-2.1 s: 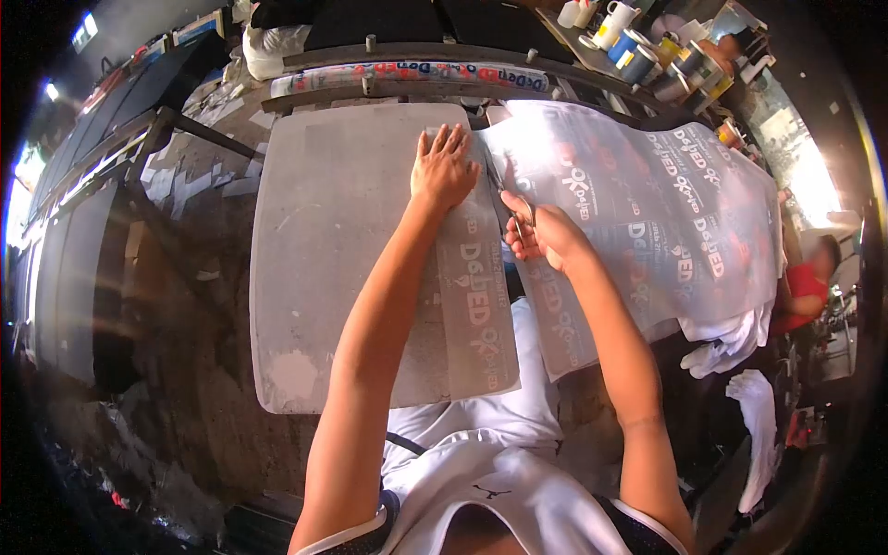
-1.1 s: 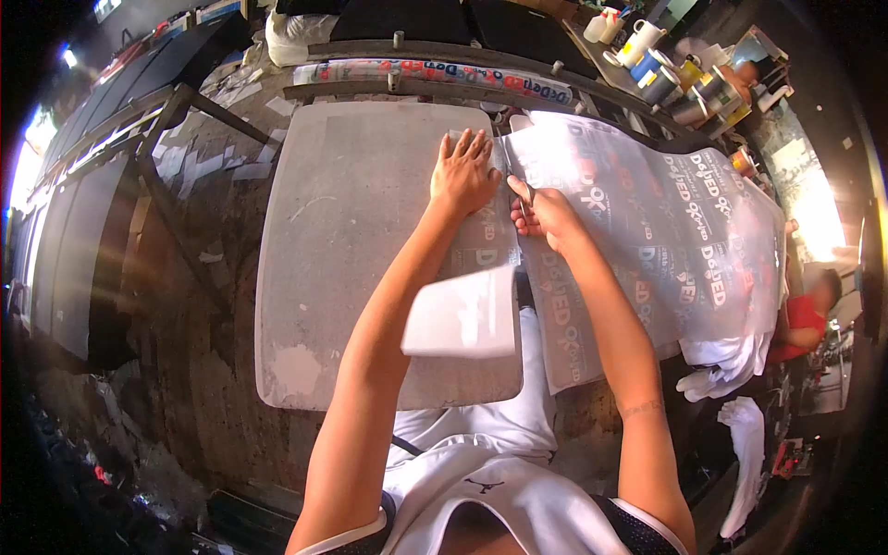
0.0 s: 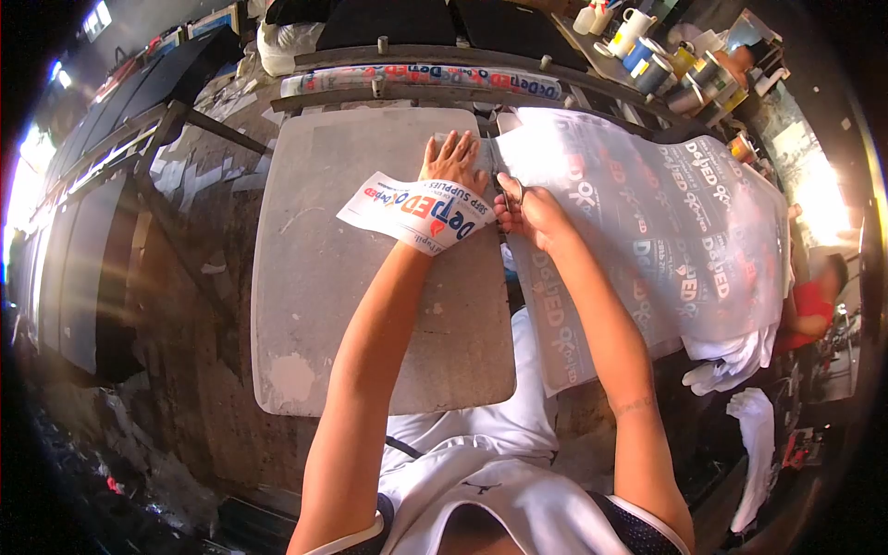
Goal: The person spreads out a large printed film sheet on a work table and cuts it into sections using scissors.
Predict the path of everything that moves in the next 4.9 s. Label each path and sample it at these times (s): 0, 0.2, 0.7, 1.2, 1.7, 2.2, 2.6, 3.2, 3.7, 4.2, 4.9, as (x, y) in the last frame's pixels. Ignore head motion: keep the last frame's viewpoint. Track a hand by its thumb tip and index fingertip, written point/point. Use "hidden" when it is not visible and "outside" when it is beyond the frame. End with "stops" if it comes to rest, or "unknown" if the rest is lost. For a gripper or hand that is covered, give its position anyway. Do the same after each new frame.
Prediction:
metal scissors: (501, 178) (501, 177) (499, 177) (527, 207) (606, 320) (623, 385) (612, 375) (616, 381) (614, 390) (535, 391) (599, 364)
printed film strip: (423, 211) (425, 211) (432, 212) (475, 225) (526, 269) (579, 366) (575, 383) (579, 366) (508, 309) (531, 378) (528, 378)
left hand: (481, 171)/(475, 138) (482, 172)/(475, 138) (481, 172)/(475, 138) (481, 177)/(475, 139) (480, 175)/(475, 158) (473, 301)/(463, 257) (499, 271)/(486, 237) (448, 197)/(436, 203) (474, 206)/(449, 176) (467, 345)/(459, 294) (460, 265)/(468, 228)
right hand: (501, 175)/(499, 200) (500, 176)/(499, 200) (499, 177)/(497, 200) (516, 214)/(516, 228) (582, 363)/(589, 364) (584, 423)/(598, 417) (576, 409)/(590, 405) (585, 415)/(592, 413) (580, 419)/(601, 412) (561, 396)/(577, 384) (577, 375)/(595, 371)

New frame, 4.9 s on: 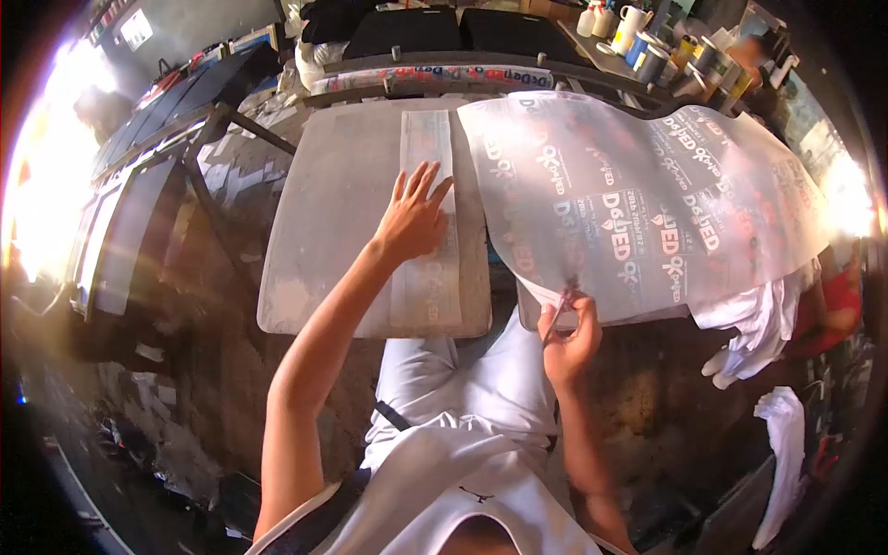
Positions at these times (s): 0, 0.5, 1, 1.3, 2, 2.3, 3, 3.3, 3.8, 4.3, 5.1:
metal scissors: (566, 297) (555, 250) (684, 292) (703, 326) (785, 298) (792, 295) (728, 357) (571, 399) (527, 400) (531, 383) (522, 354)
large printed film sheet: (638, 205) (648, 208) (644, 210) (633, 213) (619, 219) (622, 228) (614, 225) (614, 227) (615, 230) (609, 229) (601, 245)
printed film strip: (426, 222) (448, 245) stops
left hand: (439, 212)/(446, 182) (480, 186)/(475, 172) (488, 188)/(483, 182) (483, 192)/(474, 174) (459, 207)/(449, 204) (459, 216)/(452, 197) (481, 231)/(486, 202) (490, 238)/(487, 206) (483, 230)/(488, 218) (507, 276)/(500, 238) (505, 283)/(499, 244)
right hand: (544, 308)/(561, 303) (534, 287)/(557, 274) (650, 301)/(666, 302) (682, 324)/(687, 332) (763, 281)/(763, 292) (768, 283)/(769, 292) (731, 350)/(716, 359) (559, 439)/(562, 435) (522, 441)/(522, 442) (527, 419)/(526, 423) (520, 390)/(514, 403)

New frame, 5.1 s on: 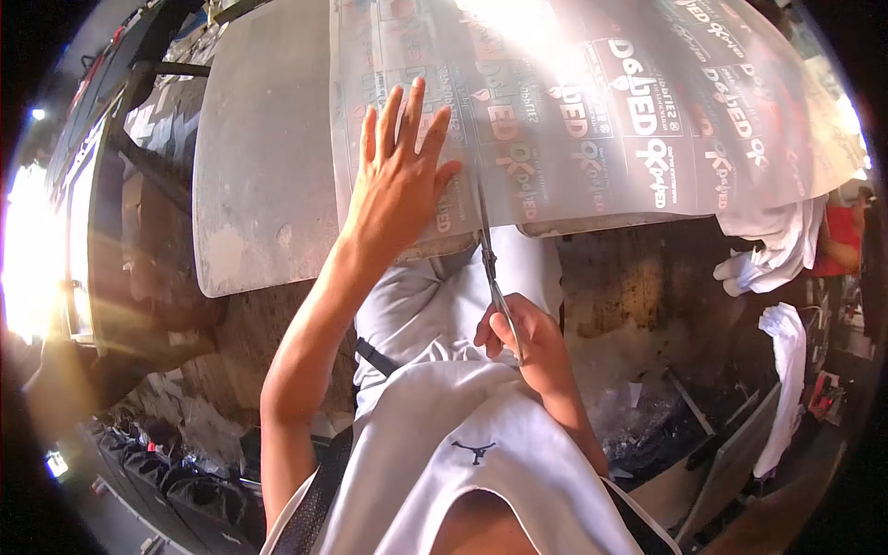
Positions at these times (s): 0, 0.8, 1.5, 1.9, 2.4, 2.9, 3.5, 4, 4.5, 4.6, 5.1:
metal scissors: (490, 261) (493, 267) (488, 246) (488, 229) (485, 209) (480, 188) (476, 163) (471, 148) (469, 140) (467, 135) (461, 115)
large printed film sheet: (590, 111) (583, 119) (570, 118) (564, 114) (565, 107) (560, 101) (555, 96) (551, 92) (555, 91) (556, 89) (550, 85)
right hand: (490, 315)/(486, 329) (504, 324)/(494, 338) (499, 296)/(490, 318) (499, 276)/(490, 301) (498, 257)/(488, 282) (493, 233)/(485, 262) (489, 206)/(481, 234) (483, 188)/(479, 218) (482, 176)/(477, 209) (481, 170)/(476, 205) (474, 139)/(472, 175)

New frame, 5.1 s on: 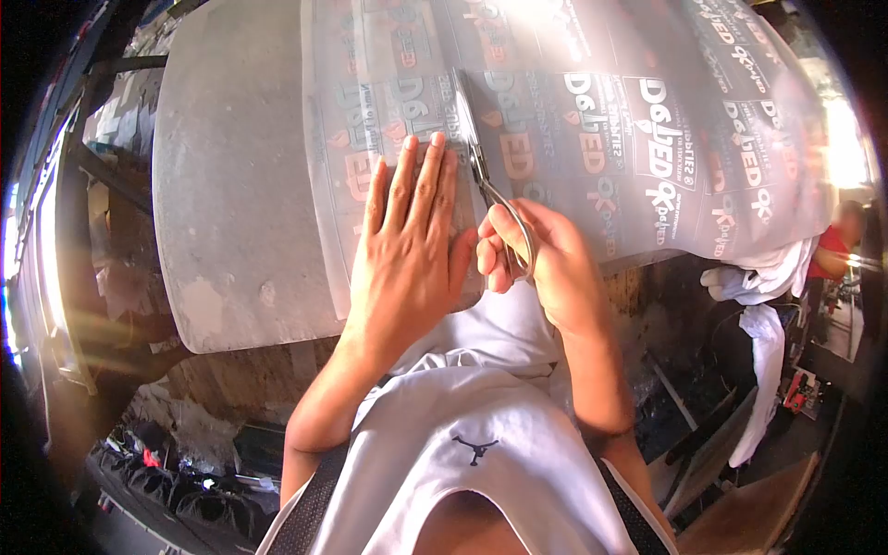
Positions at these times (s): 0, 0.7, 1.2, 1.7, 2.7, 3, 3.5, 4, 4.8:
metal scissors: (480, 169) (472, 162) (433, 143) (425, 109) (423, 49) (418, 39) (416, 29) (413, 19) (402, 2)
large printed film sheet: (583, 139) (663, 118) (564, 82) (539, 70) (536, 49) (548, 51) (557, 45) (562, 46) (560, 38)
left hand: (466, 234)/(445, 157) (456, 226)/(449, 154) (430, 229)/(408, 157) stops
right hand: (497, 206)/(488, 238) (473, 173)/(469, 211) (444, 162)/(440, 193) (433, 118)/(430, 152) (430, 52)/(426, 84) (424, 43)/(421, 73) (421, 32)/(418, 60) (415, 19)/(413, 49) (408, 2)/(404, 31)

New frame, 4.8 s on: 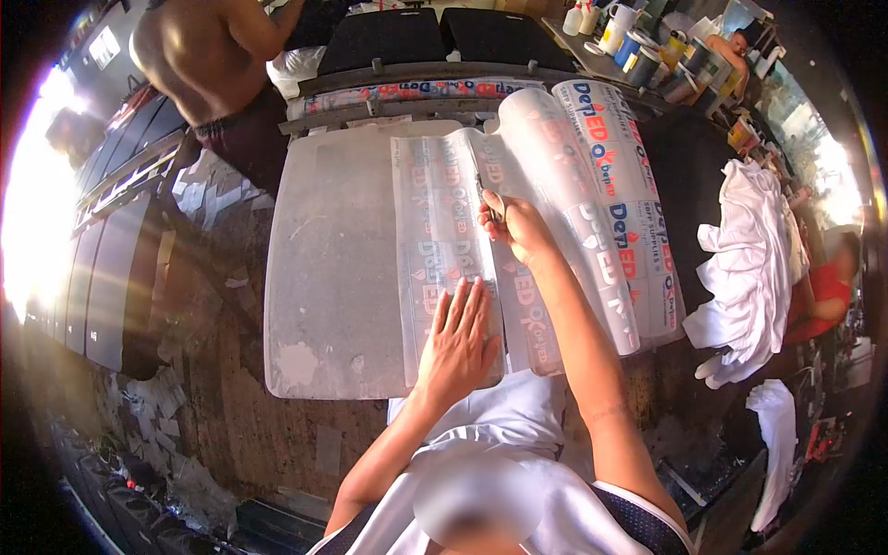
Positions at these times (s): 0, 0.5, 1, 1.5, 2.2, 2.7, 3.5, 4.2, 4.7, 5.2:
metal scissors: (483, 190) (482, 186) (480, 178) (479, 171) (520, 144) (546, 173) (509, 276) (469, 252) (519, 319) (535, 436)
large printed film sheet: (572, 222) (572, 222) hidden hidden (577, 223) (590, 238) (594, 246) (564, 250) (552, 250) (551, 268)
printed film strip: (457, 253) (457, 251) hidden hidden (455, 250) (435, 247) (420, 251) (420, 251) (420, 251) hidden
right hand: (487, 191)/(482, 210) (487, 185)/(483, 205) (484, 178)/(479, 196) (481, 171)/(478, 188) (522, 152)/(518, 172) (539, 193)/(537, 205) (517, 324)/(541, 305) (474, 305)/(488, 298) (512, 357)/(518, 366) (539, 473)/(541, 475)

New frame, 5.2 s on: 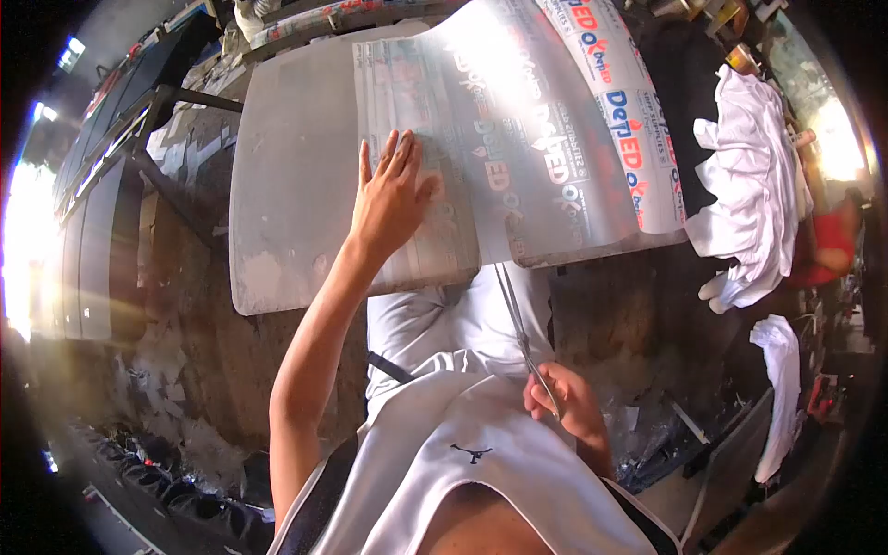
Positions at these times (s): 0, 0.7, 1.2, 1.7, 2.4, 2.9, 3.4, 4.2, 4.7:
metal scissors: (523, 341) (509, 340) (496, 311) (490, 298) (490, 295) (487, 276) (491, 260) (485, 232) (480, 224)
large printed film sheet: (527, 146) (525, 144) (522, 144) (526, 153) (520, 161) (517, 158) (515, 156) stops
left hand: (425, 177)/(418, 144) (443, 180)/(431, 142) (461, 217)/(448, 167) (470, 237)/(453, 167) (470, 245)/(456, 166) (471, 247)/(456, 165) unknown
right hand: (529, 386)/(532, 390) (516, 385)/(518, 387) (503, 354)/(500, 366) (498, 341)/(489, 354) (496, 340)/(492, 351) (497, 313)/(489, 329) (502, 300)/(496, 314) (498, 267)/(493, 287) (493, 258)/(486, 278)

